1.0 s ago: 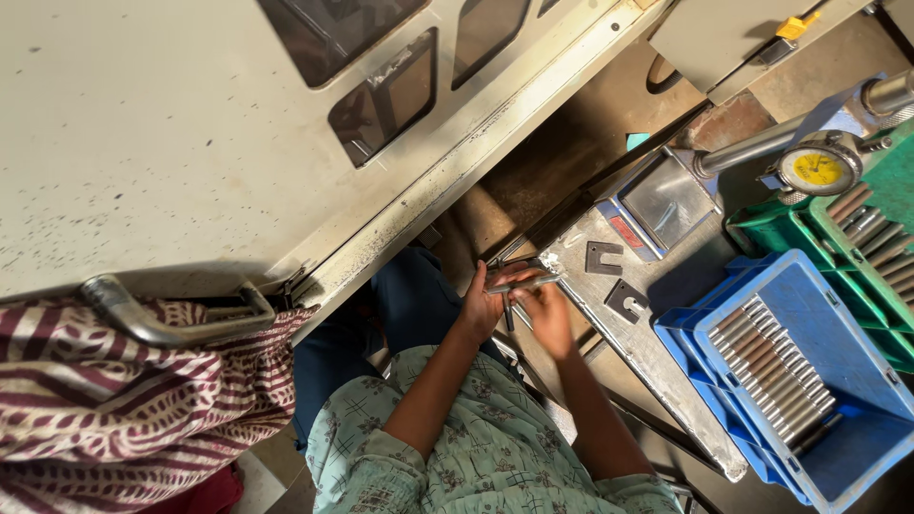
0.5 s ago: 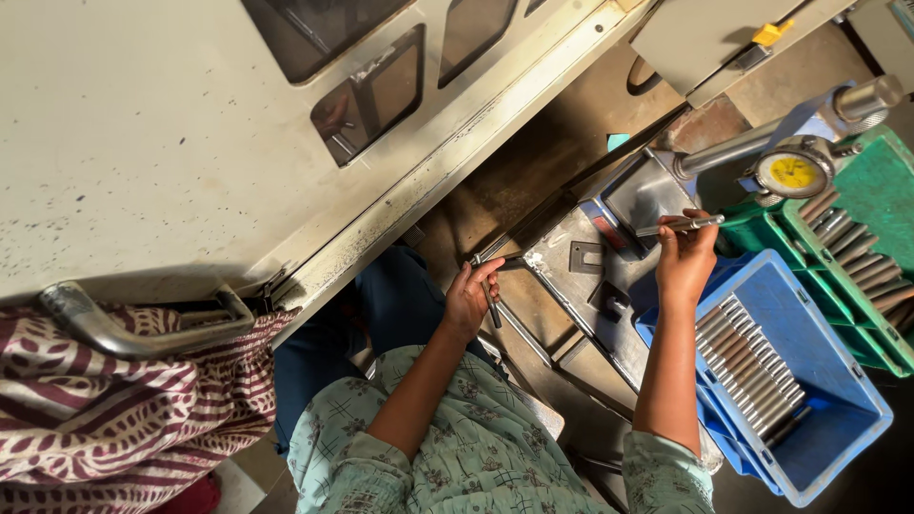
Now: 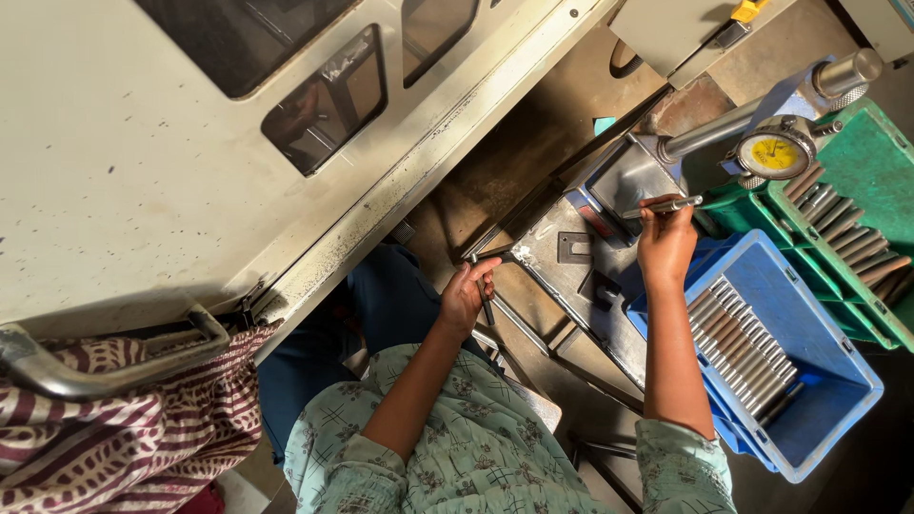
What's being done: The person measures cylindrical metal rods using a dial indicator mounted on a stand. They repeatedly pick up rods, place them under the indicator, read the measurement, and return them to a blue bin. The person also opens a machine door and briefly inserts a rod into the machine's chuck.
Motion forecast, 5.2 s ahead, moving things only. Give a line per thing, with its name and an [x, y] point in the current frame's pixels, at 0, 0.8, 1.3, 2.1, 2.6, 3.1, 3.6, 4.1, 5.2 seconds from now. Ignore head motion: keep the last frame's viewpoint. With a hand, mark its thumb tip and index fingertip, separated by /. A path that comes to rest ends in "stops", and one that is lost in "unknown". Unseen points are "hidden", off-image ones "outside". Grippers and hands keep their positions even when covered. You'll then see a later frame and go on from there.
maroon and white patterned cloth: [129, 428] [129, 428] [129, 428] [129, 428] [14, 418] [271, 477] [561, 318] [593, 193] [331, 331]
cylindrical metal rod: [663, 207] [678, 182] [677, 182] [454, 275] [413, 298] [374, 320] [380, 342] [377, 350] [362, 352]
cylindrical metal rod: [483, 293] [480, 295] [478, 296] hidden hidden [369, 329] [374, 355] [372, 361] [359, 363]
left hand: [465, 256]/[504, 255] [463, 259]/[501, 260] [464, 260]/[502, 260] [448, 271]/[428, 234] [357, 281]/[338, 260] [349, 300]/[347, 272] [351, 322]/[355, 295] [349, 327]/[354, 304] [312, 333]/[332, 317]
right hand: [646, 207]/[661, 201] [660, 183]/[674, 174] [658, 182]/[674, 173] [457, 299]/[466, 270] [265, 399]/[267, 333] [443, 433]/[431, 413] [714, 289]/[703, 289] [608, 172]/[648, 148] [398, 280]/[360, 271]

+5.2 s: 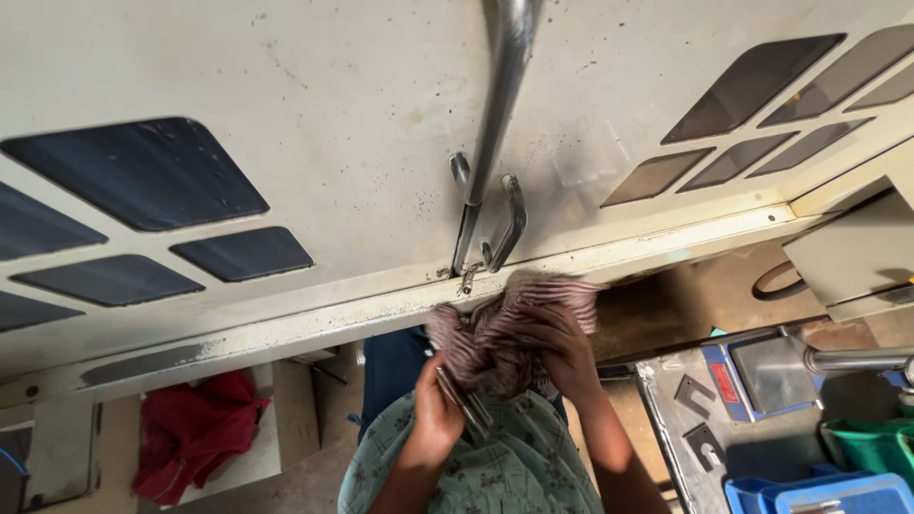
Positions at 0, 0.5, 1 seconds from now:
maroon and white patterned cloth: [511, 336] [490, 367] [599, 237]
left hand: [439, 350]/[459, 347] [477, 361]/[505, 354] [429, 351]/[439, 349]
right hand: [539, 345]/[520, 319] [497, 400]/[492, 363] [551, 268]/[627, 233]

